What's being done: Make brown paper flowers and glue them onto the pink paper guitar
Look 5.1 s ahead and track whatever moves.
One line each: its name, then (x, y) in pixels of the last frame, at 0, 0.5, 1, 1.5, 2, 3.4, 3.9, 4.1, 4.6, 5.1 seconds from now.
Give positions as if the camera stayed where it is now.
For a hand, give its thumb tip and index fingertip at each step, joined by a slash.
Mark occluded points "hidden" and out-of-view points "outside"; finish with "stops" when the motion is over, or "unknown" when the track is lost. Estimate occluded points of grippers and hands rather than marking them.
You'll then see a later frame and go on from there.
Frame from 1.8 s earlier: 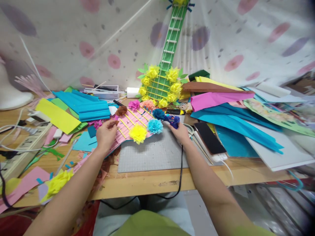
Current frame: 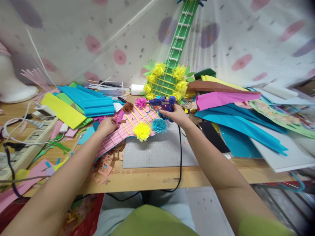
blue hot glue gun: (165, 103) (163, 103) (164, 103) (161, 97) (179, 102) (182, 111) (182, 112) (183, 111) (178, 113) (175, 114)
long white glue stick: hidden hidden hidden hidden hidden hidden hidden (99, 69) (138, 116) (152, 120)
small brown paper cutout: (120, 121) (120, 121) (118, 118) (128, 113) (128, 118) stops
left hand: (119, 126)/(116, 123) (118, 127)/(116, 126) (120, 120)/(115, 114) (132, 117)/(129, 110) (114, 120)/(112, 117) (118, 98)/(115, 96) unknown
right hand: (160, 111)/(162, 109) (157, 111)/(161, 110) (158, 110)/(161, 109) (152, 108)/(157, 103) (172, 109)/(174, 108) (175, 113)/(177, 115) (175, 114)/(177, 116) (176, 114)/(178, 115) (170, 118)/(177, 115) (170, 120)/(175, 115)

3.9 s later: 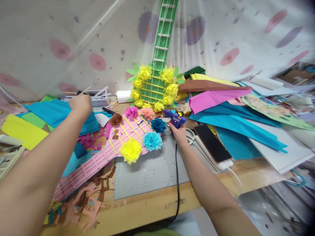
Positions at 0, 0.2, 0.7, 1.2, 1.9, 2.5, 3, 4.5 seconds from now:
blue hot glue gun: (176, 119) (176, 118) (171, 122) (169, 124) (170, 123) (171, 122) (176, 122) (141, 132)
long white glue stick: hidden (67, 84) (126, 147) (146, 145) (148, 148) (157, 152) (223, 145) (192, 114)
small brown paper cutout: (116, 134) (116, 134) (116, 134) (116, 134) (116, 134) (116, 134) (116, 134) (113, 141)
right hand: (168, 122)/(171, 123) (169, 122)/(171, 123) (164, 129)/(170, 124) (164, 130)/(168, 123) (164, 129)/(170, 123) (165, 128)/(171, 124) (172, 125)/(170, 123) (135, 140)/(141, 138)

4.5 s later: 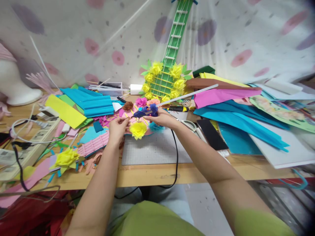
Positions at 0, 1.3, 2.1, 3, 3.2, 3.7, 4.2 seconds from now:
blue hot glue gun: (148, 112) (145, 112) (182, 114) (177, 116) (177, 117) stops
long white glue stick: (188, 95) (182, 94) (222, 122) (208, 123) stops
small brown paper cutout: (125, 119) (125, 120) (122, 117) (122, 115) (121, 114) (122, 113) (119, 112)
left hand: (131, 118)/(129, 120) (131, 119)/(130, 121) (127, 116)/(124, 116) (127, 114)/(124, 114) (127, 114)/(123, 113) (124, 111)/(120, 107) (121, 112)/(114, 107)
right hand: (143, 118)/(147, 119) (140, 118)/(144, 119) (176, 114)/(177, 118) (171, 118)/(174, 118) (174, 125)/(181, 124) (128, 109)/(131, 110) (120, 111)/(121, 111)

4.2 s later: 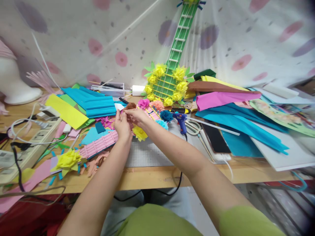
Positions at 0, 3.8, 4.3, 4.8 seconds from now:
left hand: (125, 113)/(118, 108) (134, 116)/(132, 111) (136, 115)/(134, 109) (135, 114)/(136, 106)

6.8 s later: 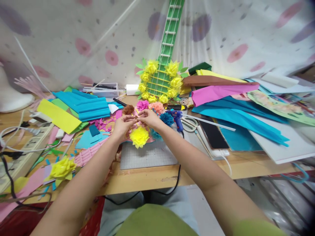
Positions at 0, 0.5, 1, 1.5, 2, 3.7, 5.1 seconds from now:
blue hot glue gun: (178, 118) (178, 118) (178, 118) (178, 118) (178, 118) (176, 115) (157, 113)
long white glue stick: (209, 123) (209, 123) (209, 123) (209, 123) (209, 123) (208, 123) (198, 94)
right hand: (136, 119)/(139, 116) (137, 120)/(140, 116) (139, 120)/(141, 115) (139, 120)/(141, 115) (138, 119)/(143, 113) (172, 120)/(174, 120) (152, 118)/(159, 121)

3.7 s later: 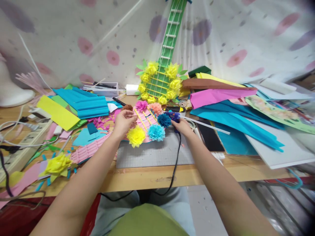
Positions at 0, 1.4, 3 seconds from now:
blue hot glue gun: (174, 117) (155, 113) (174, 117)
long white glue stick: (205, 125) (194, 97) (204, 127)
small brown paper cutout: (133, 116) (133, 117) (122, 109)
left hand: (139, 117)/(134, 114) (138, 118)/(132, 116) (127, 110)/(120, 108)
right hand: (170, 121)/(172, 122) (150, 118)/(157, 122) (171, 119)/(172, 117)

